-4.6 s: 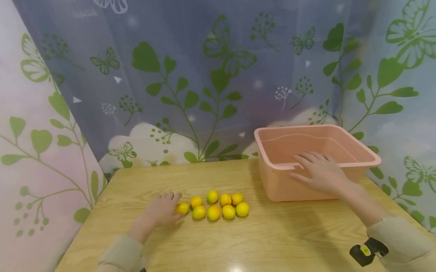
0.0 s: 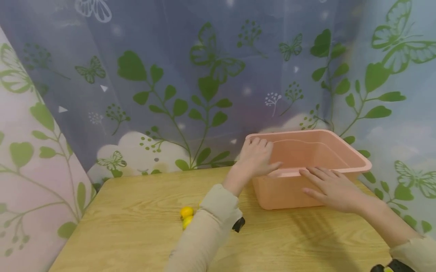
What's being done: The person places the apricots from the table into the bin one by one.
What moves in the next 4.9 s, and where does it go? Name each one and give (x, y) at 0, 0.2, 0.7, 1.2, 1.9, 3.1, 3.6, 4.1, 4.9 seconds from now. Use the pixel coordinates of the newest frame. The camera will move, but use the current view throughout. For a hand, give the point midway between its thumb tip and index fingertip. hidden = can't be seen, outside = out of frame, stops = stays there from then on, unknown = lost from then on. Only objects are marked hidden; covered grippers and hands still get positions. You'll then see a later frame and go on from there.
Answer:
yellow-orange apricot: (187, 213) (187, 213) (187, 213) (187, 213) (187, 213) (185, 208) (189, 197) (203, 183) (245, 163)
yellow apricot: (189, 223) (189, 223) (189, 223) (189, 223) (189, 223) (189, 223) (176, 222) stops
left hand: (272, 155) (260, 157) (219, 175) (196, 191) (185, 206) (187, 204) (190, 196) (203, 183) (240, 164)

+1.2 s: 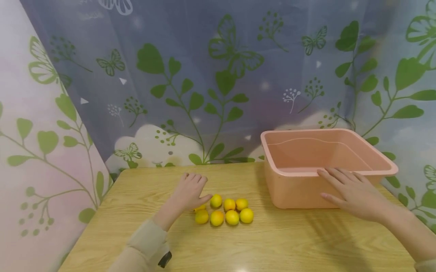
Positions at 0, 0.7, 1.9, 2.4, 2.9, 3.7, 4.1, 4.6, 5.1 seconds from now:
yellow-orange apricot: (200, 207) (200, 207) (198, 203) (204, 193) (219, 180) (262, 162) (274, 157) (289, 154) hidden
yellow apricot: (202, 217) (202, 217) (202, 217) (191, 216) (196, 216) stops
left hand: (210, 186) (198, 200) (200, 199) (204, 191) (216, 179) (256, 161) (268, 157) (281, 156) (274, 151)

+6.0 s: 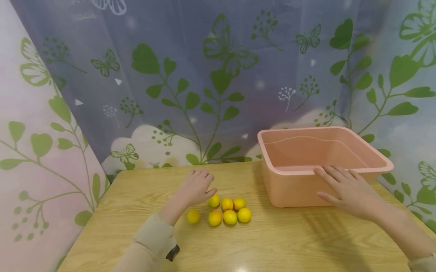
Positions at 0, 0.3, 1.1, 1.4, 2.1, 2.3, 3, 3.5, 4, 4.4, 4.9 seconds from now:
yellow apricot: (193, 216) (193, 216) (189, 217) (195, 209) (219, 193) (228, 186) (264, 165) (282, 158) (293, 155) (297, 156) hidden
left hand: (215, 183) (202, 198) (191, 213) (196, 207) (216, 191) (224, 186) (256, 165) (271, 159) (284, 156) (290, 154) (279, 155)

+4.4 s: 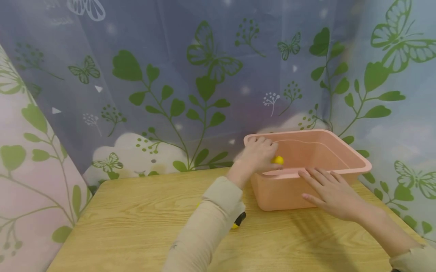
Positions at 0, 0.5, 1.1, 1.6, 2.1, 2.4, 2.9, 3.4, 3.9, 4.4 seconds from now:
greenish-yellow apricot: (202, 209) (202, 209) (202, 209) (202, 209) (202, 209) (202, 209) (202, 207) (200, 207) (204, 194) (217, 179)
left hand: (275, 158) (265, 159) (235, 171) (214, 184) (205, 195) (204, 200) (204, 203) (203, 203) (206, 193) (218, 178)

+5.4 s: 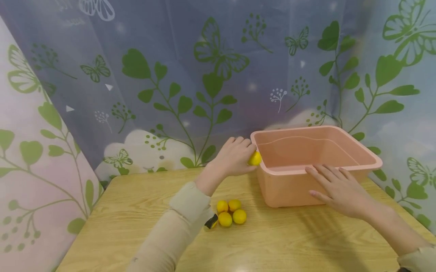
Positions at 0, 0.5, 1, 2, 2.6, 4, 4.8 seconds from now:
greenish-yellow apricot: (255, 159) (271, 157) (279, 155) hidden hidden hidden hidden
left hand: (253, 159) (268, 158) (274, 155) (249, 164) (219, 182) (209, 217) (211, 212)

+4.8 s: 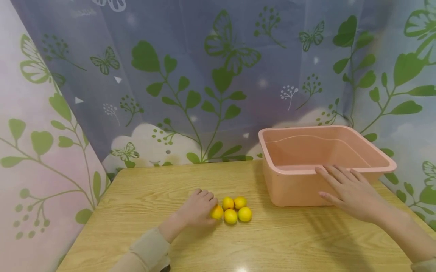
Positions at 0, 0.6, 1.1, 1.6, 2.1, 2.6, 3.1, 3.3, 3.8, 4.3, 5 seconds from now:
red-blushed yellow apricot: (217, 212) (223, 194) (234, 184) (244, 172) (259, 162) (276, 152) (287, 145) (292, 145) hidden hidden hidden
left hand: (217, 209) (222, 193) (232, 183) (242, 171) (255, 163) (270, 153) (281, 146) (286, 147) (282, 151) (249, 166) (230, 188)

